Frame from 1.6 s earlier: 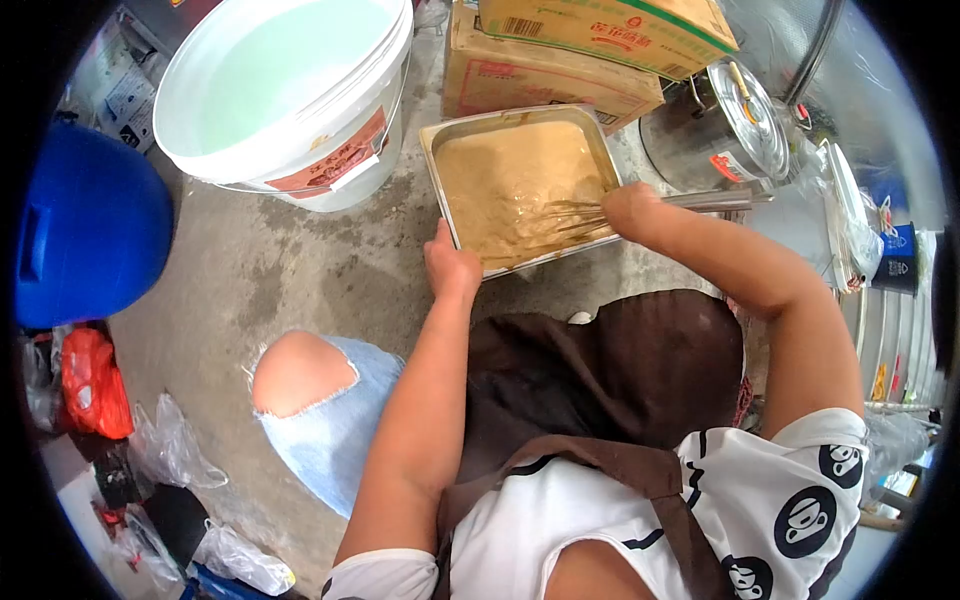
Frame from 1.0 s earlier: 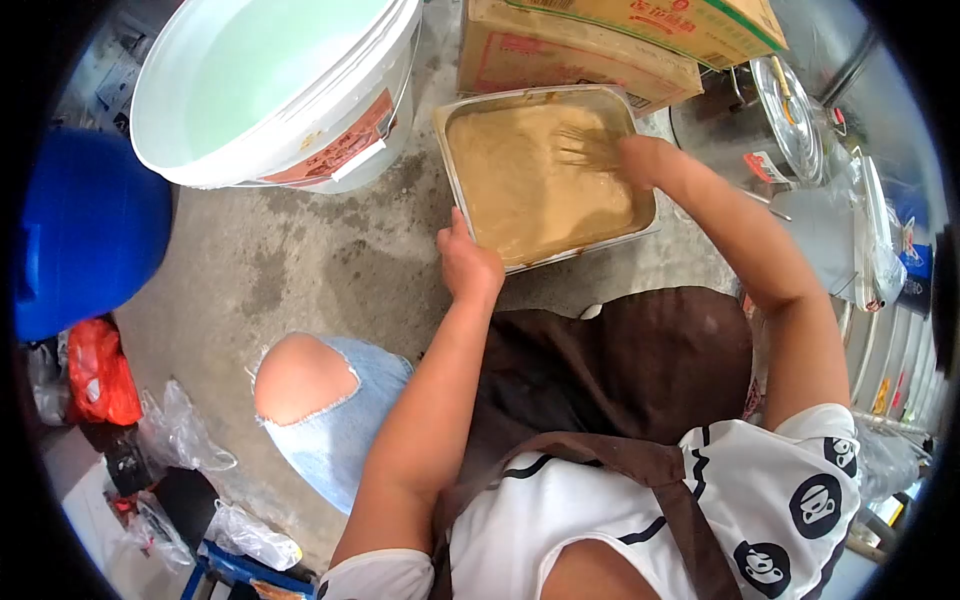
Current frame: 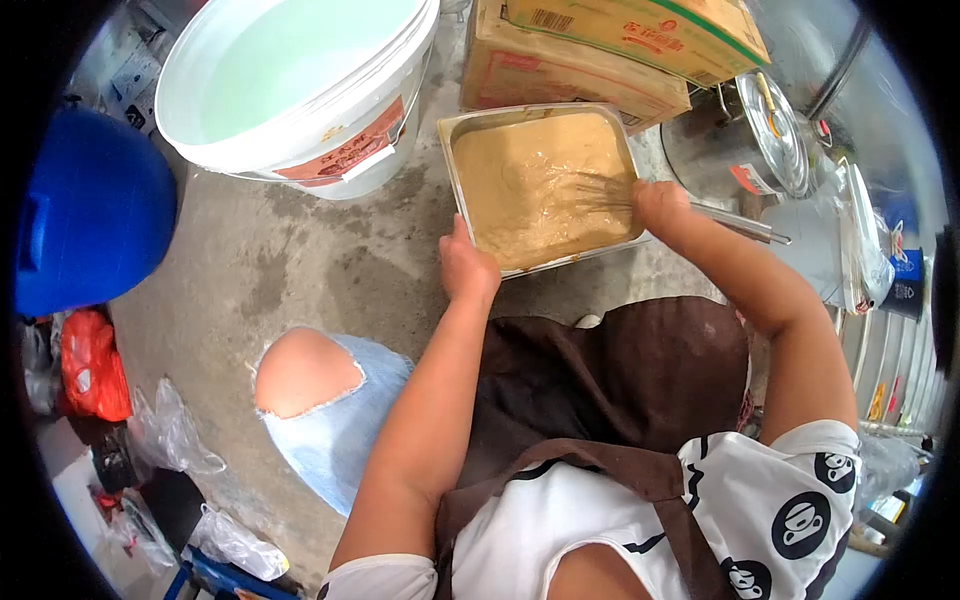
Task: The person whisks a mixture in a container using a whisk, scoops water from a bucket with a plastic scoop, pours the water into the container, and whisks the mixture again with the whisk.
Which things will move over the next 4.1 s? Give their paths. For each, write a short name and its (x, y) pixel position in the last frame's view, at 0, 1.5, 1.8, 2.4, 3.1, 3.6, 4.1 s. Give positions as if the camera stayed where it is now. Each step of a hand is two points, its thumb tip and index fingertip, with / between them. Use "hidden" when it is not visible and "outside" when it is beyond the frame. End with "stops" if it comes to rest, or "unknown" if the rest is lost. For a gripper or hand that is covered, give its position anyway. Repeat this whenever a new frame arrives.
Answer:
long metal whisk: (667, 206) (683, 197) (658, 175) (616, 207) (681, 191) (603, 194) (672, 217)
right hand: (643, 209)/(645, 199) (658, 196)/(662, 192) (631, 174)/(633, 170) (590, 223)/(584, 217) (654, 189)/(656, 183) (579, 202)/(577, 197) (642, 225)/(642, 220)

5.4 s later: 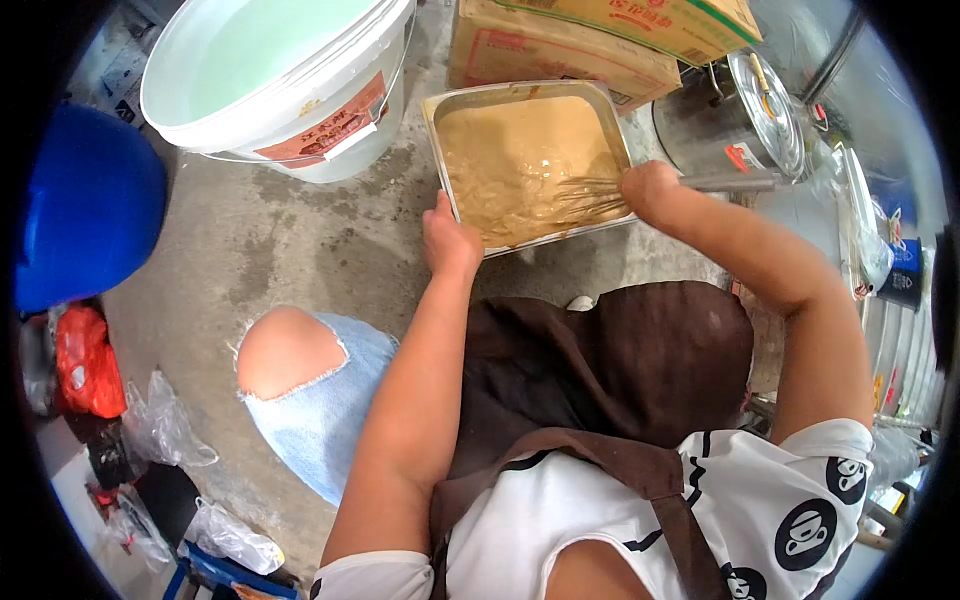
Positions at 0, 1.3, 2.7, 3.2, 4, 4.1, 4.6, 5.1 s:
long metal whisk: (660, 187) (590, 189) stops
left hand: (460, 219)/(442, 193) (465, 225)/(443, 196) (467, 218)/(455, 211) (472, 222)/(454, 205) (458, 227)/(443, 202) (459, 230)/(443, 203) (460, 228)/(447, 207) (465, 225)/(449, 209)
right hand: (638, 196)/(637, 190) (601, 254)/(591, 227) (542, 183)/(529, 141) (563, 165)/(548, 140) (514, 54)/(514, 62) (504, 55)/(504, 66) (531, 172)/(524, 137) (546, 191)/(506, 167)

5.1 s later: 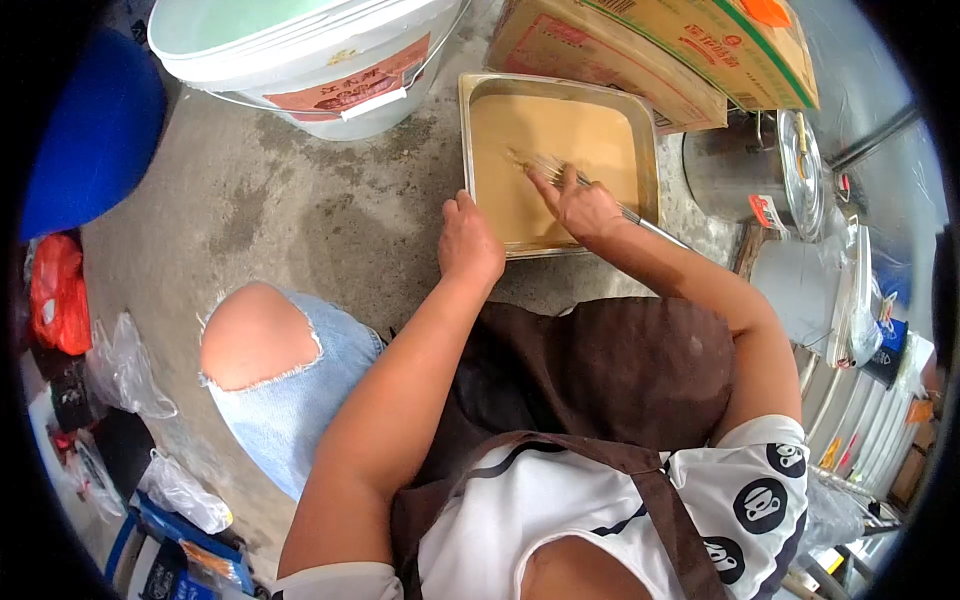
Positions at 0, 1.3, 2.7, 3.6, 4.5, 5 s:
long metal whisk: (612, 206) (611, 210) (640, 174) (677, 241) (616, 265) (668, 249)
left hand: (482, 220)/(467, 200) (485, 225)/(461, 197) (490, 222)/(462, 194) (490, 227)/(478, 184) (540, 199)/(527, 161) (536, 197)/(524, 161)
right hand: (570, 200)/(535, 166) (583, 216)/(603, 211) (584, 168)/(590, 163) (650, 213)/(651, 215) (551, 225)/(574, 232) (639, 222)/(642, 225)

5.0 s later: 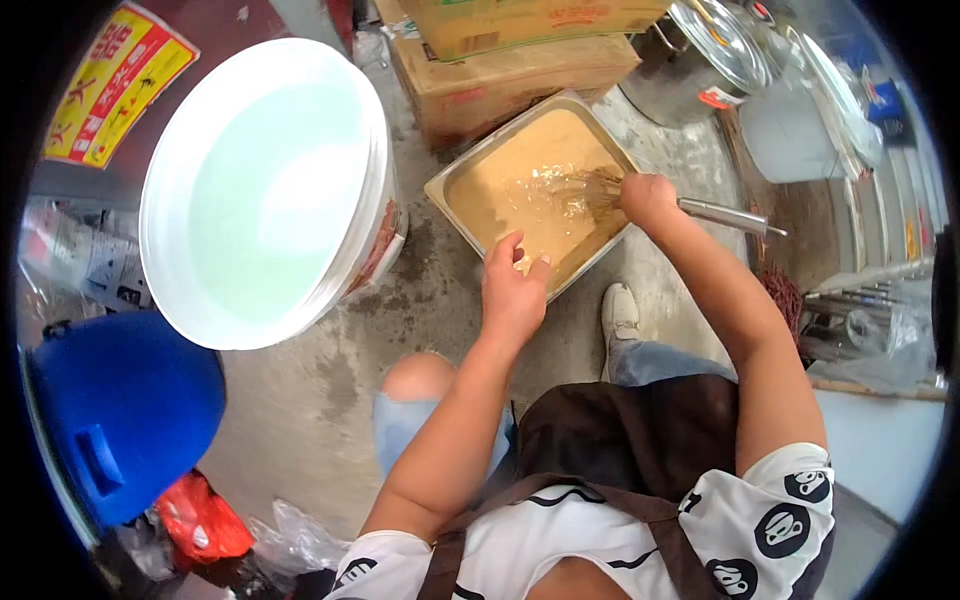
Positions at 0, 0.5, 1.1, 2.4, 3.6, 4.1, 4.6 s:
long metal whisk: (663, 202) (618, 229) (655, 206) (635, 222) (661, 190) (638, 205) (637, 222)
left hand: (542, 260)/(517, 236) (526, 255)/(504, 235) (500, 254)/(486, 242) (481, 248)/(467, 238) (463, 263)/(447, 253) (474, 265)/(456, 253) (473, 260)/(456, 248)
right hand: (627, 201)/(631, 199) (573, 229)/(590, 214) (606, 213)/(614, 208) (600, 215)/(609, 213) (617, 201)/(622, 198) (602, 206)/(605, 206) (607, 216)/(610, 215)

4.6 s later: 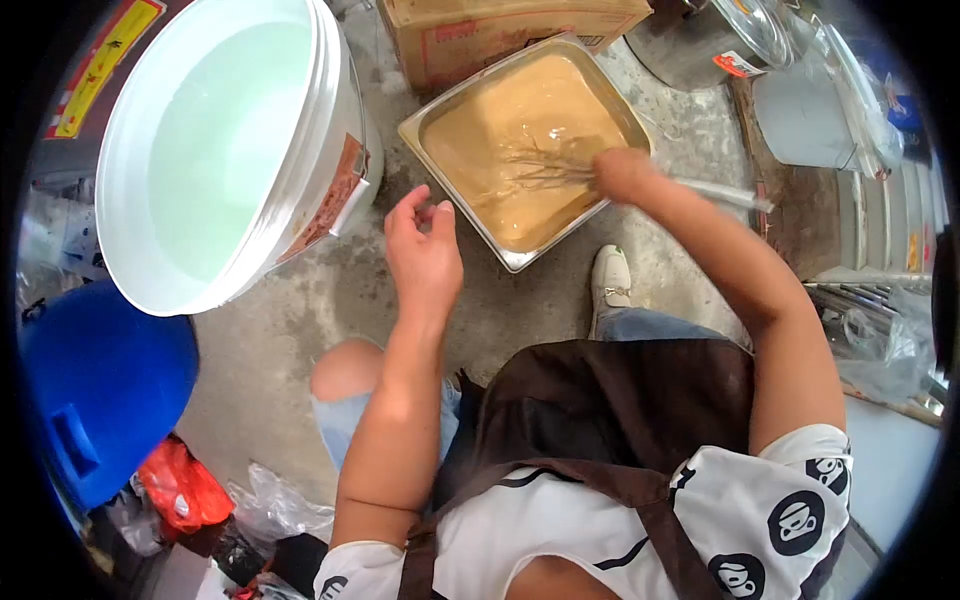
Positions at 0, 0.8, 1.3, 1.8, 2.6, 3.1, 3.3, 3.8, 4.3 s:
long metal whisk: (638, 180) (658, 163) (669, 138) (633, 163) (628, 169) (646, 170) (648, 146) (625, 175) (657, 154)
right hand: (604, 170)/(608, 170) (620, 163)/(624, 160) (622, 145)/(625, 143) (597, 163)/(604, 155) (590, 166)/(597, 162) (614, 173)/(617, 165) (602, 156)/(610, 148) (586, 167)/(594, 160) (623, 153)/(625, 151)

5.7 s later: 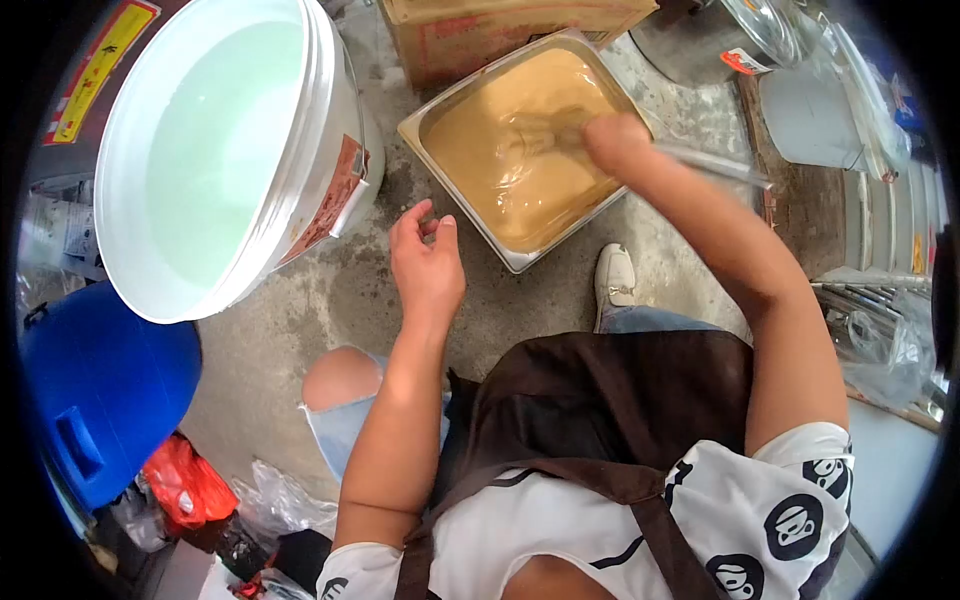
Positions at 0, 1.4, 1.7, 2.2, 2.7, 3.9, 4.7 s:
long metal whisk: (639, 148) (677, 136) (651, 158) (686, 135) (656, 157) (636, 166) (638, 179)
left hand: (446, 220)/(426, 207) (448, 227)/(428, 211) (449, 219)/(430, 205) (456, 218)/(438, 204) (470, 217)/(453, 202) (445, 216)/(426, 204) (458, 219)/(439, 205)
right hand: (606, 152)/(609, 148) (643, 139)/(645, 137) (625, 157)/(627, 153) (642, 138)/(644, 137) (623, 152)/(625, 152) (605, 164)/(605, 158) (604, 169)/(607, 168)

